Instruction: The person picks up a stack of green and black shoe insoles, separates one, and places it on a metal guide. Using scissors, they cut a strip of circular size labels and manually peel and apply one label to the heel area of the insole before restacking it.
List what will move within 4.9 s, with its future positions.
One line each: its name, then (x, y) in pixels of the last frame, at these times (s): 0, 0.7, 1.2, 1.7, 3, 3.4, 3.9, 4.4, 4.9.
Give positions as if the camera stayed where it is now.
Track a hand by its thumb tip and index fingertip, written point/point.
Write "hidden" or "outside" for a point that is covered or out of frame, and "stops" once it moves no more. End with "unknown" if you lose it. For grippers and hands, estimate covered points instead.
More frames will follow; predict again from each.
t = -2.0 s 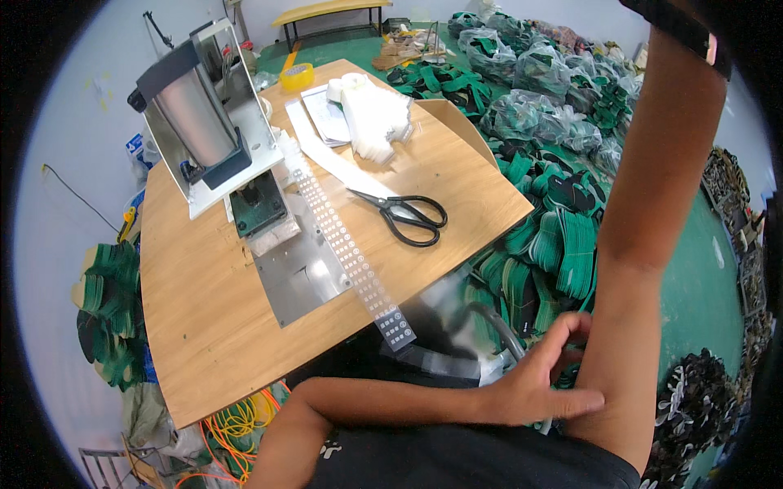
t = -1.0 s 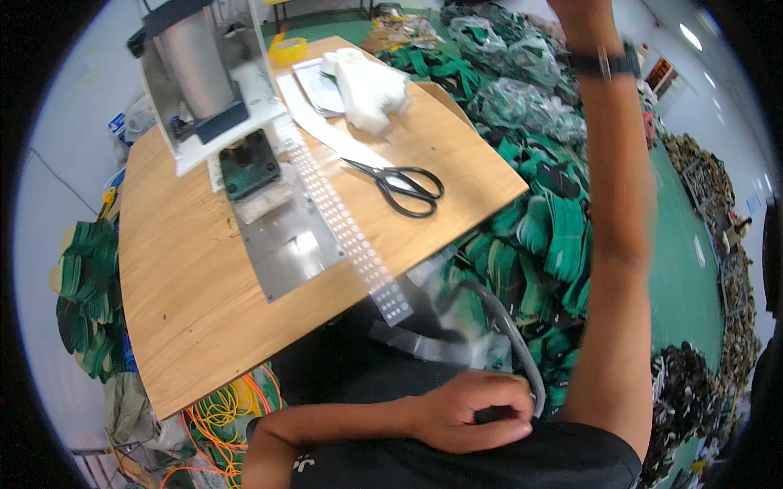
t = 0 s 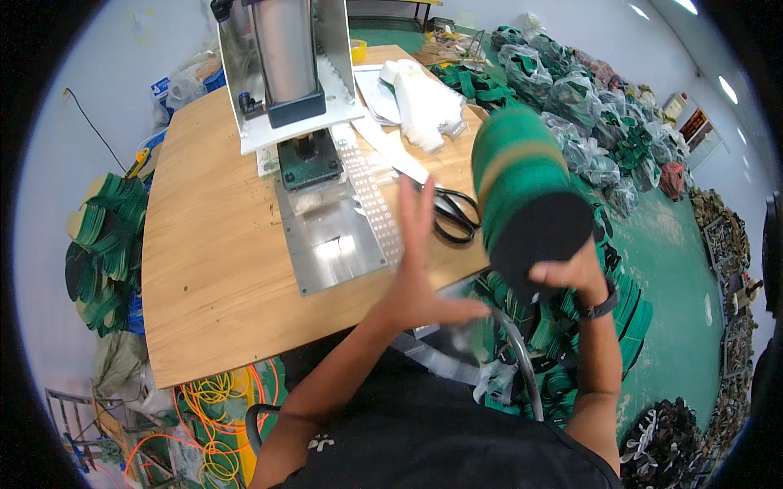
thick stack of green and black insoles: (529, 196) (369, 293) (337, 420) (348, 426) (438, 300) (486, 257) (567, 236) (489, 239) (554, 168)
yellow rubber band: hidden hidden hidden hidden (354, 245) (525, 296) (508, 302) (464, 311) (533, 224)
left hand: (480, 309)/(415, 184) (385, 362)/(350, 285) (334, 352)/(330, 320) (306, 291)/(312, 287) (334, 270)/(342, 277) (473, 347)/(477, 343) (495, 342)/(481, 257) (472, 317)/(437, 213) (427, 314)/(434, 270)
right hand: (521, 268)/(535, 185) (408, 387)/(408, 245) (419, 448)/(308, 362) (439, 446)/(328, 355) (469, 352)/(468, 252) (482, 285)/(518, 218) (565, 268)/(590, 223) (482, 365)/(511, 285) (546, 215)/(577, 176)

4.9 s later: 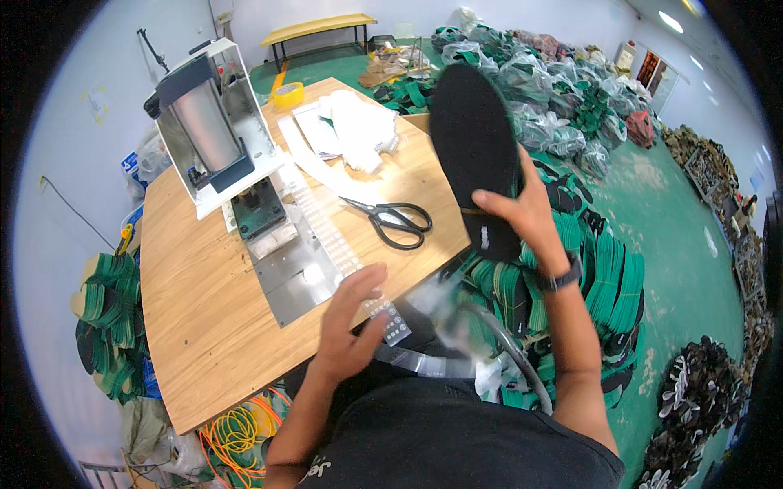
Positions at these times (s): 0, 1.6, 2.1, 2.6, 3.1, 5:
banded bundle of green and black insoles: (94, 302) (94, 302) (94, 302) (103, 289) (96, 303) (187, 337)
left hand: (386, 318)/(380, 277) (141, 333)/(133, 327) (97, 290)/(113, 309) (99, 295)/(110, 310) (98, 308)/(107, 330) (236, 387)/(182, 342)

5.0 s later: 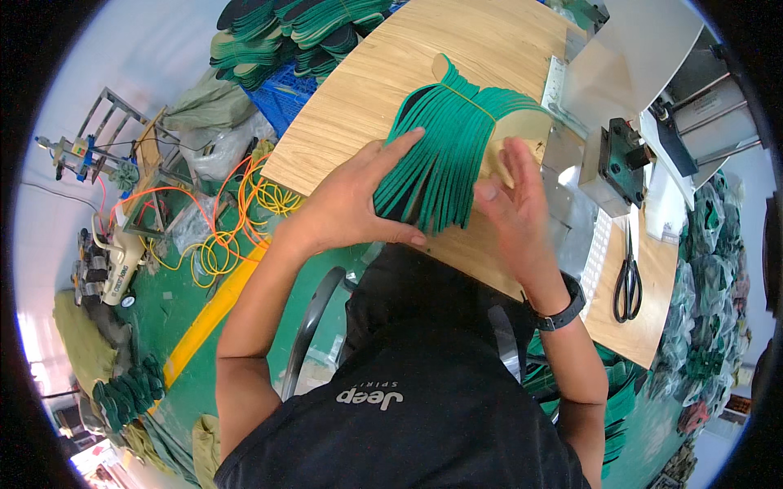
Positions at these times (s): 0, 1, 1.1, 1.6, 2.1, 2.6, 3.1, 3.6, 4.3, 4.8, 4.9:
banded bundle of green and black insoles: (453, 144) (419, 84) (421, 55) (453, 51) stops
loose stack of green and black insoles: hidden (511, 188) (522, 211) (629, 218) (538, 245) (527, 231) (529, 219) (544, 220) (549, 224) (560, 224) (556, 224)
left hand: (416, 237)/(419, 128) (444, 77)/(457, 45) (445, 43)/(450, 14) (498, 152)/(512, 101) (443, 234)/(485, 187) (435, 222)/(458, 164) (441, 214)/(453, 151) (447, 209)/(463, 153) (469, 182)/(470, 134) (461, 221)/(477, 142) (453, 225)/(475, 146)
right hand: (470, 189)/(508, 139) (469, 271)/(520, 184) (483, 308)/(542, 214) (521, 332)/(603, 253) (508, 254)/(539, 198) (531, 271)/(556, 224) (534, 269)/(564, 224) (538, 264)/(570, 216) (576, 263)/(589, 236) (563, 282)/(592, 233) (562, 283)/(590, 235)

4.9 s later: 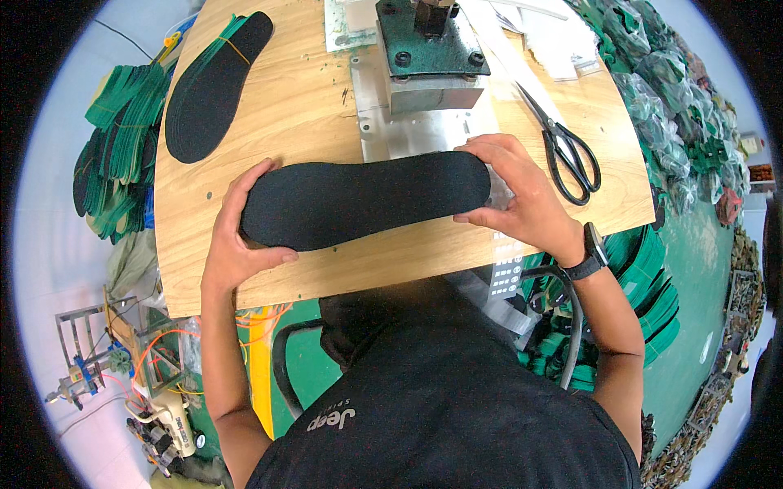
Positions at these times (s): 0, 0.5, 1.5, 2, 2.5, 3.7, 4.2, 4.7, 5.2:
loose stack of green and black insoles: (365, 199) (361, 201) (343, 158) (337, 134) (346, 137) (346, 137) (346, 137) (345, 132) (353, 133)
clear strip of printed labels: (507, 251) (507, 251) (507, 251) (507, 251) (518, 228) (422, 252) (393, 190) (415, 193) (424, 181)
left hand: (300, 258)/(269, 165) (292, 266)/(263, 158) (271, 213)/(228, 126) (276, 185)/(226, 99) (250, 210)/(234, 183) (384, 213)/(387, 195) (355, 144)/(358, 126) (364, 141)/(347, 93) (365, 159)/(349, 98)
right hand: (467, 220)/(458, 147) (448, 230)/(458, 139) (447, 168)/(449, 114) (439, 137)/(441, 98) (473, 109)/(476, 89) (449, 283)/(445, 279) (404, 163)/(400, 185) (423, 145)/(413, 158) (436, 140)/(428, 153)

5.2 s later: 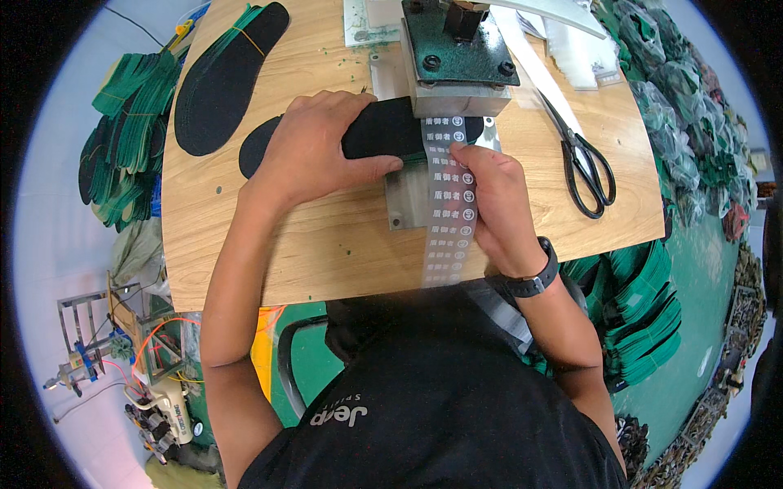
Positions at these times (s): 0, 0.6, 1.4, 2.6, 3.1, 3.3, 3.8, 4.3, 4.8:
clear strip of printed labels: (449, 196) (451, 200) (488, 203) (459, 197) (455, 202) (455, 197) (453, 206) (478, 208) (450, 203)
left hand: (382, 161)/(368, 97) (381, 164)/(371, 97) (324, 129)/(323, 122) (377, 158)/(363, 99) (327, 115)/(329, 105) (332, 120)/(328, 114) (380, 156)/(364, 96) (344, 138)/(346, 115) (312, 114)/(320, 99)
right hand: (456, 146)/(448, 159) (457, 146)/(448, 162) (505, 144)/(494, 158) (473, 142)/(465, 157) (458, 144)/(456, 159) (454, 140)/(451, 156) (456, 145)/(450, 158) (495, 144)/(485, 155) (455, 153)/(450, 168)

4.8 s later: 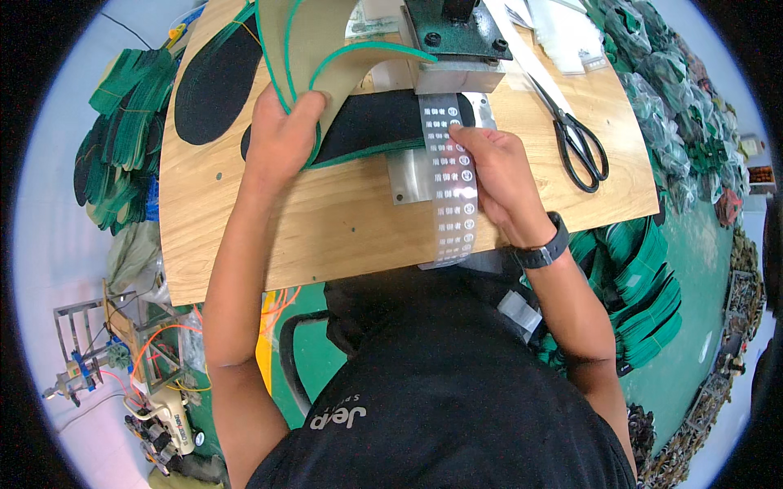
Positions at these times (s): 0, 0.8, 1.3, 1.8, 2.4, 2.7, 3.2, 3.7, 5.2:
left hand: (317, 93)/(324, 82) (383, 140)/(370, 71) (379, 143)/(363, 75) (379, 141)/(364, 75) (313, 94)/(314, 88) (331, 105)/(328, 93) (374, 137)/(365, 81) (319, 97)/(318, 93) (329, 108)/(315, 84)

